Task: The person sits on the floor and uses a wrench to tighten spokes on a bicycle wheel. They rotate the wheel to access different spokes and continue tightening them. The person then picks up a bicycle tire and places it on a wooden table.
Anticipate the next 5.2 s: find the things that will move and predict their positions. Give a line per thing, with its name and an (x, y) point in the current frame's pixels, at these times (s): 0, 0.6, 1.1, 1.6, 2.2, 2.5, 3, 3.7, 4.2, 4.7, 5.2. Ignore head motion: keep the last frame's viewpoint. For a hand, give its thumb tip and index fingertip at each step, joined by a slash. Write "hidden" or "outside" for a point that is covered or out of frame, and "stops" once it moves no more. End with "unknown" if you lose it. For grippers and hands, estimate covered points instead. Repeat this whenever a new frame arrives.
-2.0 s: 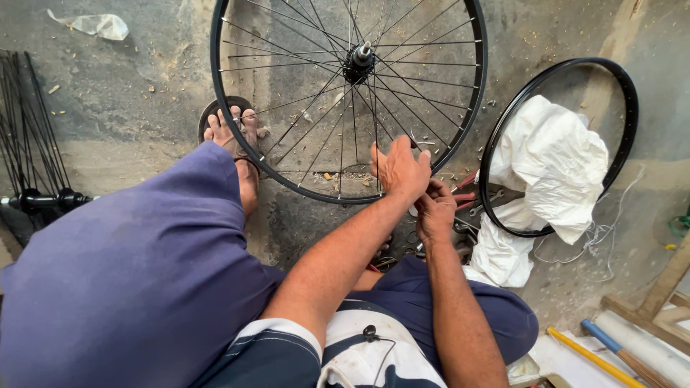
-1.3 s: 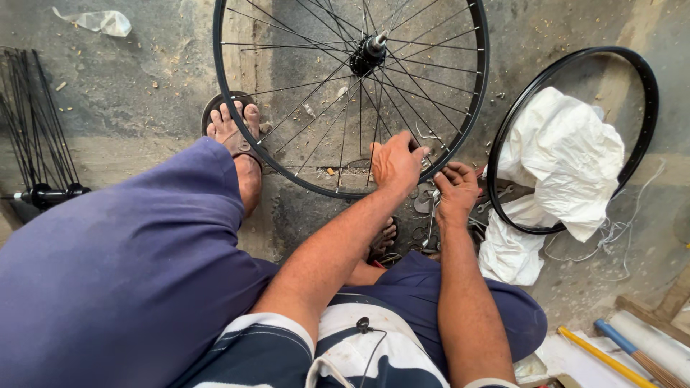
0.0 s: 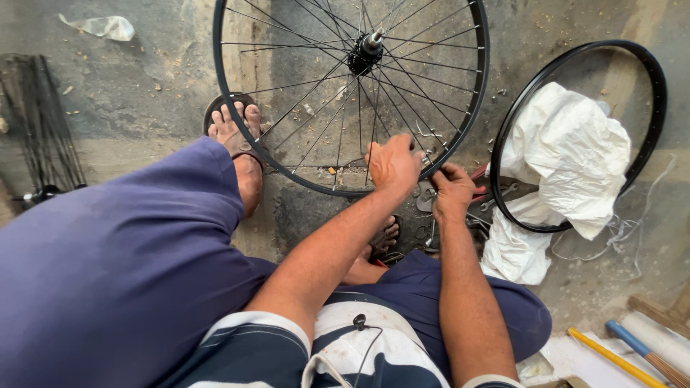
black spoked bicycle wheel: (362, 57) (349, 39) (348, 37) (351, 37) (345, 53) (344, 55) (342, 38) (345, 34) (338, 43) (347, 51) (357, 46)
left hand: (421, 153)/(408, 150) (416, 157)/(416, 145) (415, 149)/(411, 145) (414, 148)/(411, 145) (416, 149)/(406, 149) (415, 147)/(405, 147) (409, 145)/(405, 141) (378, 126)/(365, 115) (383, 158)/(374, 147) (408, 156)/(400, 145) (422, 148)/(415, 138)
right hand: (433, 169)/(440, 162) (414, 157)/(419, 148) (414, 155)/(420, 147) (416, 155)/(424, 147) (414, 159)/(418, 153) (413, 160)/(419, 154) (412, 157)/(417, 150) (406, 148)/(413, 143) (441, 145)/(445, 145) (435, 156)/(440, 156) (429, 169)/(444, 165)

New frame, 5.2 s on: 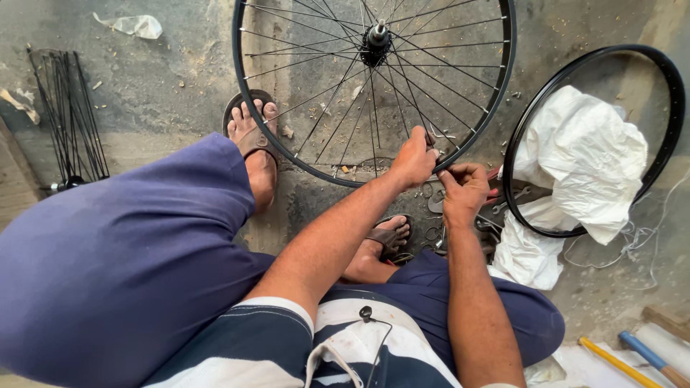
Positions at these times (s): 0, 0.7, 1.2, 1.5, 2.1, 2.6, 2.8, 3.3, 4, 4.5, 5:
black spoked bicycle wheel: (373, 50) (371, 45) (361, 35) (358, 30) (352, 39) (351, 40) (350, 39) (353, 44) (353, 46) (355, 45) (362, 38)
left hand: (434, 151)/(427, 140) (434, 153)/(425, 139) (425, 138)/(412, 121) (420, 131)/(404, 115) (412, 142)/(415, 135) (417, 139)/(415, 132) (415, 140)/(415, 133) (424, 144)/(419, 138) (423, 147)/(423, 139) (433, 142)/(428, 134) (388, 67)/(378, 68)
right hand: (440, 171)/(456, 168) (436, 166)/(440, 158) (419, 154)/(426, 146) (414, 142)/(416, 136) (421, 147)/(424, 140) (420, 150)/(425, 142) (420, 150)/(426, 141) (424, 154)/(431, 146) (424, 157)/(430, 150) (434, 153)/(434, 146) (428, 147)/(448, 132)

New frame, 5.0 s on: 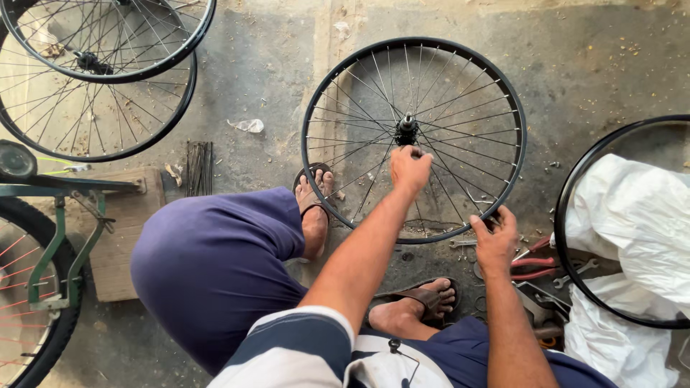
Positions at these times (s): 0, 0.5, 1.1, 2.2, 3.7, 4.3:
black spoked bicycle wheel: (408, 131) (406, 131) (406, 131) (401, 145) (422, 144) (415, 144)
left hand: (429, 151)/(421, 152) (407, 182)/(401, 161) (431, 182)/(420, 161) (443, 236)/(431, 223) (482, 231)/(468, 217) (475, 236)/(458, 217)
right hand: (473, 218)/(494, 205) (471, 212)/(493, 199) (468, 213)/(489, 200) (512, 204)/(522, 191) (491, 253)/(507, 250) (479, 252)/(483, 243)

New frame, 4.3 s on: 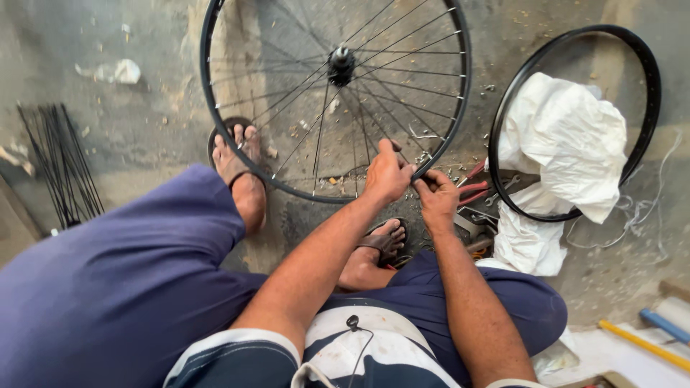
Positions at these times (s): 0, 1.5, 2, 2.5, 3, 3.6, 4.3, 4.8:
black spoked bicycle wheel: (340, 69) (327, 73) (328, 69) (329, 67) (332, 74) (334, 69) (331, 62) (325, 53)
left hand: (412, 167)/(394, 149) (400, 166)/(396, 165) (397, 169)/(400, 165) (400, 165)/(398, 164) (406, 174)/(404, 172) (414, 166)/(408, 164) (405, 158)/(400, 157) (368, 131)/(346, 111)
right hand: (416, 181)/(419, 172) (406, 178)/(408, 173) (403, 173)/(408, 172) (406, 177)/(409, 168) (425, 141)/(426, 136) (439, 169)/(442, 162) (406, 174)/(408, 173) (395, 159)/(397, 158)

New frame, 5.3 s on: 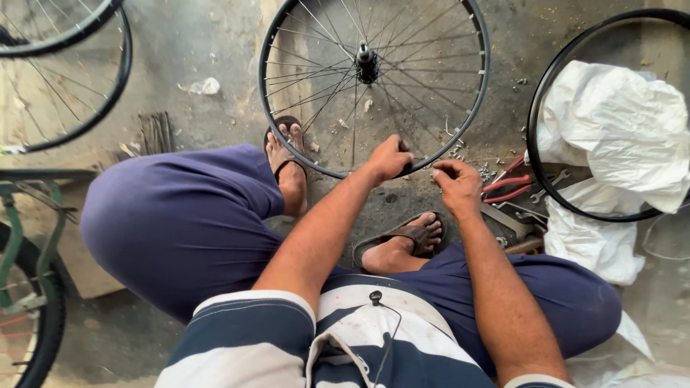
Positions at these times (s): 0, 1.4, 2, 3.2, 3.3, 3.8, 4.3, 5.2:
left hand: (413, 154)/(407, 149) (446, 159)/(437, 147) (443, 154)/(431, 140) (433, 153)/(415, 143) (434, 153)/(417, 142) (440, 132)/(439, 124) (451, 136)/(450, 136) (407, 91)/(412, 81)
right hand: (436, 171)/(436, 165) (451, 173)/(456, 169) (441, 169)/(447, 163) (431, 169)/(436, 164) (431, 170)/(435, 164) (434, 162)/(445, 155) (424, 169)/(431, 154) (439, 159)/(453, 143)

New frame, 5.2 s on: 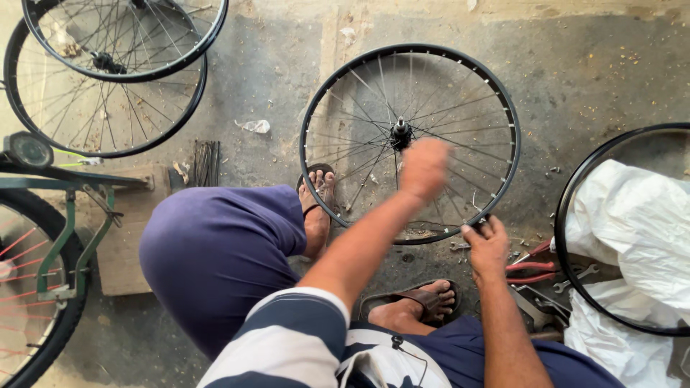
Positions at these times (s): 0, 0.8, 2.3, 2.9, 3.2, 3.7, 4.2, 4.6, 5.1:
black spoked bicycle wheel: (402, 137) (402, 138) (399, 132) (395, 140) (394, 148) (402, 149) (411, 148) stops
left hand: (442, 160)/(449, 152) (387, 153)/(387, 151) (403, 188)/(396, 184) (428, 230)/(419, 220) (438, 240)/(431, 231) (455, 239)/(449, 231) (476, 231)/(471, 226) (481, 228)/(479, 222) (473, 230)/(467, 224)
right hand: (464, 227)/(481, 214) (454, 229)/(485, 208) (443, 222)/(483, 200) (481, 230)/(489, 220) (491, 233)/(493, 226) (489, 243)/(493, 241) (484, 255)/(488, 246) (484, 241)/(485, 238) (491, 256)/(494, 249)

